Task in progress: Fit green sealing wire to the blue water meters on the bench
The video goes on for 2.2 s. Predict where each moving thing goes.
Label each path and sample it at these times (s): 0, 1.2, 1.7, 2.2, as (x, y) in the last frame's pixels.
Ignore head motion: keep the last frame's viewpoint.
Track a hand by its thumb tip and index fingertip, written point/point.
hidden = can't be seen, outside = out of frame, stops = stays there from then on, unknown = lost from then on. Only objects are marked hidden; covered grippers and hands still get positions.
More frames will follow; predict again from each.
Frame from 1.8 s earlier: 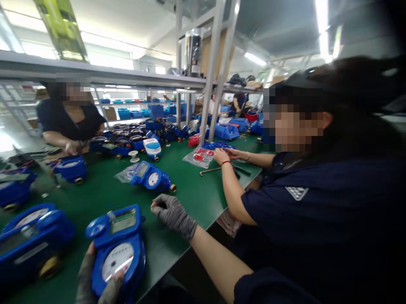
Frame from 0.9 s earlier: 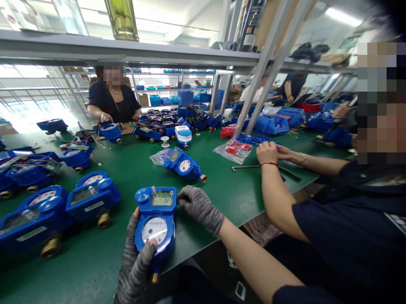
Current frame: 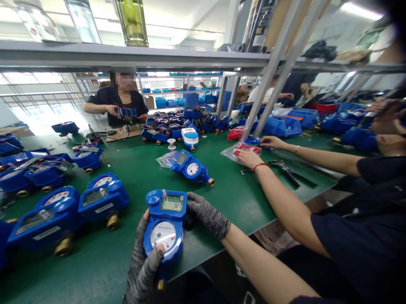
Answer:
blue water meter: (165, 226) (159, 240) (163, 240) (166, 241)
left hand: (160, 238)/(148, 211) (144, 257)/(145, 225) unknown
right hand: (222, 157)/(217, 158) (172, 192)/(173, 191) (173, 193)/(173, 191) (176, 191)/(176, 190)

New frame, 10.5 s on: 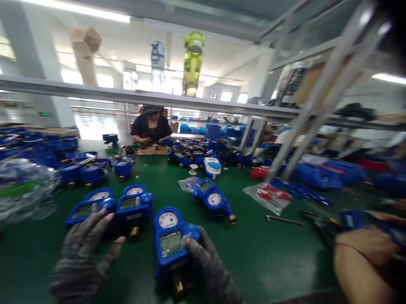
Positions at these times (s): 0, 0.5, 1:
blue water meter: (173, 244) (166, 204) (149, 200)
right hand: (190, 238)/(188, 228) (176, 201)/(179, 196) (158, 192)/(159, 189)

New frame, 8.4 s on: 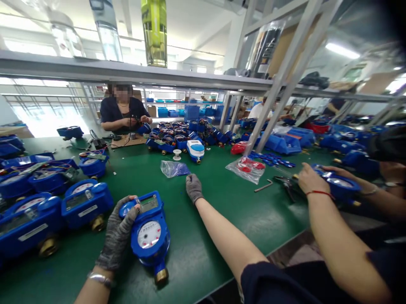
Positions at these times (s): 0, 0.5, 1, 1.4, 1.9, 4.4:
left hand: (139, 205)/(134, 196) (137, 207)/(133, 198) (137, 207)/(134, 199) (138, 207)/(135, 199) (139, 208)/(134, 199) (145, 211)/(139, 198)
right hand: (183, 176)/(177, 177) (176, 189)/(175, 188) (192, 176)/(190, 177) (207, 167)/(201, 171) (198, 206)/(195, 202) (183, 206)/(182, 205)

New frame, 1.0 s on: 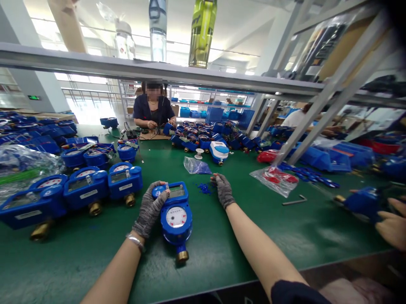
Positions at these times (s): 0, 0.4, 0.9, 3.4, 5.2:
left hand: (169, 191)/(165, 184) (170, 191)/(165, 184) (170, 192)/(164, 184) (176, 196)/(168, 185) unknown
right hand: (216, 175)/(213, 176) (234, 169)/(225, 172) (221, 205)/(217, 200) (207, 201)/(206, 200) (208, 193)/(206, 192)

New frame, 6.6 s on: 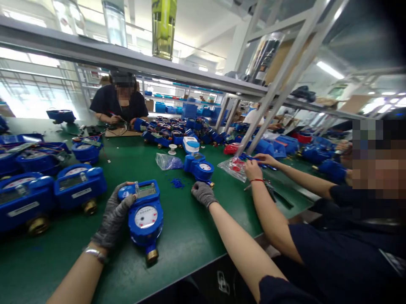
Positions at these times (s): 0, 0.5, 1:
blue water meter: (145, 213) (142, 213) (135, 223)
left hand: (135, 194)/(133, 183) (127, 189)/(132, 183) (127, 189)/(130, 184)
right hand: (193, 189)/(193, 189) (148, 201)/(147, 202) (126, 207)/(128, 207)

